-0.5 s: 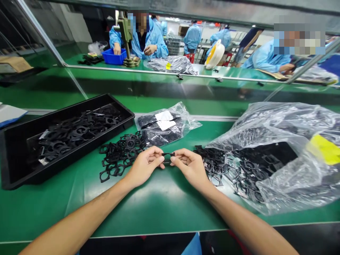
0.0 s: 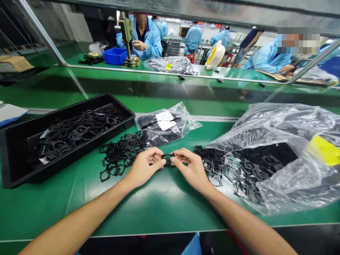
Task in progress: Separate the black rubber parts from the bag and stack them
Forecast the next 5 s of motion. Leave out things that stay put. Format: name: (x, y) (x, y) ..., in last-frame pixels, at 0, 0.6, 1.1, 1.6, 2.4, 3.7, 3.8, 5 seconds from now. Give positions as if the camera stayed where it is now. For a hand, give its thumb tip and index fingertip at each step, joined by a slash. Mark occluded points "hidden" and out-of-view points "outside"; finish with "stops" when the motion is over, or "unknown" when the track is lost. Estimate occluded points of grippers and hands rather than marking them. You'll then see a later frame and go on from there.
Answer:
right hand: (170, 157)/(171, 156) (170, 158)/(169, 155) (167, 161)/(169, 165) (169, 157)/(169, 161) (167, 156)/(168, 161) (166, 158)/(168, 165) (166, 157)/(167, 161) (168, 159)/(168, 156)

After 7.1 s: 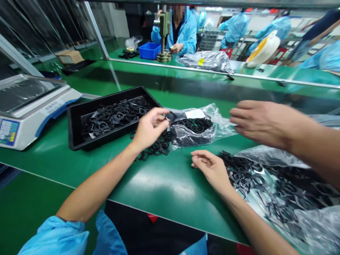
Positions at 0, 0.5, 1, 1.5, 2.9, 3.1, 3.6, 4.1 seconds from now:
black rubber ring part: hidden hidden hidden (206, 164) (188, 162) (188, 163) (190, 159) (191, 158)
left hand: (169, 121)/(168, 114) (158, 127)/(161, 126) (162, 138)/(162, 140) (181, 141)/(181, 136) (184, 158)/(187, 159) (184, 157)/(187, 159) (186, 158)/(190, 155) (184, 156)/(185, 156)
right hand: (192, 157)/(191, 156) (199, 162)/(195, 163) (231, 161)/(220, 157) (204, 159)/(200, 157) (191, 162)/(190, 162) (191, 162)/(190, 162) (192, 160)/(192, 162) (197, 159)/(194, 161)

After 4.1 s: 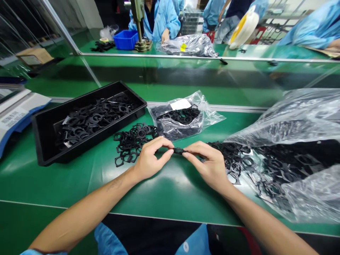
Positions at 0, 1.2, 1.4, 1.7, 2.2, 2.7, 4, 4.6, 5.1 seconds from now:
left hand: (171, 149)/(172, 150) (170, 149)/(175, 149) (173, 152)/(176, 151) (172, 152)/(175, 155) (178, 152)/(175, 150) (179, 153)/(178, 151) (178, 153)/(174, 152) (180, 157)/(177, 155) (181, 156)/(181, 152)

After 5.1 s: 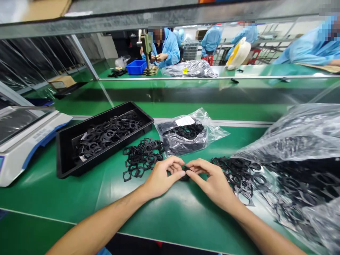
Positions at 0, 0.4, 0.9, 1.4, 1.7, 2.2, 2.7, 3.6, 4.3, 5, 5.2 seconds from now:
left hand: (185, 172)/(185, 168) (184, 169)/(178, 163) (182, 165)/(176, 163) (183, 166)/(177, 165) (182, 167)/(177, 165) (183, 170)/(181, 169) (182, 176)/(181, 174) (183, 169)/(178, 166) (183, 169)/(177, 164) (178, 170)/(177, 170) (177, 170)/(178, 170)
right hand: (187, 168)/(186, 169) (183, 172)/(184, 176) (184, 169)/(184, 174) (184, 172)/(185, 175) (184, 172)/(184, 176) (184, 171)/(185, 176) (184, 173)/(183, 171) (184, 170)/(186, 170) (186, 169)/(185, 166) (187, 170)/(183, 170) (188, 169)/(183, 169)

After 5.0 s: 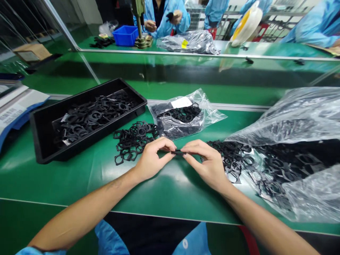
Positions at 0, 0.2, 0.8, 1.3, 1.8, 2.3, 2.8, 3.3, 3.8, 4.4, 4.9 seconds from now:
black rubber ring part: (178, 152) (178, 153) (177, 145) hidden hidden hidden hidden hidden hidden hidden hidden
thin black ring frame: hidden hidden hidden hidden hidden (175, 145) (173, 142) (177, 147) (178, 145) (181, 144) (180, 156)
black rubber ring part: hidden hidden hidden hidden hidden hidden (194, 144) (180, 150) (179, 146) (182, 144) (181, 157)
left hand: (174, 152)/(173, 152) (173, 153)/(175, 153) (171, 142)/(173, 142) (104, 108)/(112, 105) (157, 140)/(158, 140) (176, 141)/(175, 140) (171, 139)/(169, 138) (176, 145)/(173, 145) (174, 142)/(171, 142) (176, 145)/(173, 146) (179, 154)/(177, 154)
right hand: (183, 152)/(179, 152) (185, 151)/(179, 152) (179, 150)/(179, 147) (178, 155)/(175, 159) (192, 146)/(187, 148) (212, 144)/(210, 144) (193, 134)/(192, 140) (180, 155)/(178, 145) (183, 149)/(183, 144) (186, 143)/(186, 139) (182, 150)/(180, 150)

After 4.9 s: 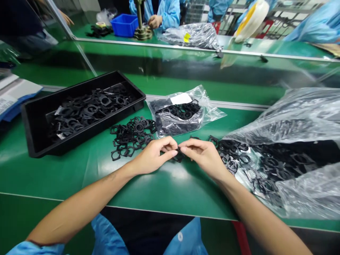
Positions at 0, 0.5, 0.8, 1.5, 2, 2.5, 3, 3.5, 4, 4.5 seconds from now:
thin black ring frame: (178, 152) (177, 143) (175, 141) (175, 142) (175, 142) (175, 143) (177, 143) (177, 143) (176, 146) (175, 143)
black rubber ring part: (179, 154) (178, 144) (177, 141) (176, 142) stops
left hand: (177, 151)/(175, 151) (173, 141)/(170, 141) (172, 140)/(169, 141) (171, 140)/(169, 141) (170, 140)/(167, 143) (170, 141)/(167, 143) (172, 142)/(170, 145) (170, 142)/(170, 142) stops

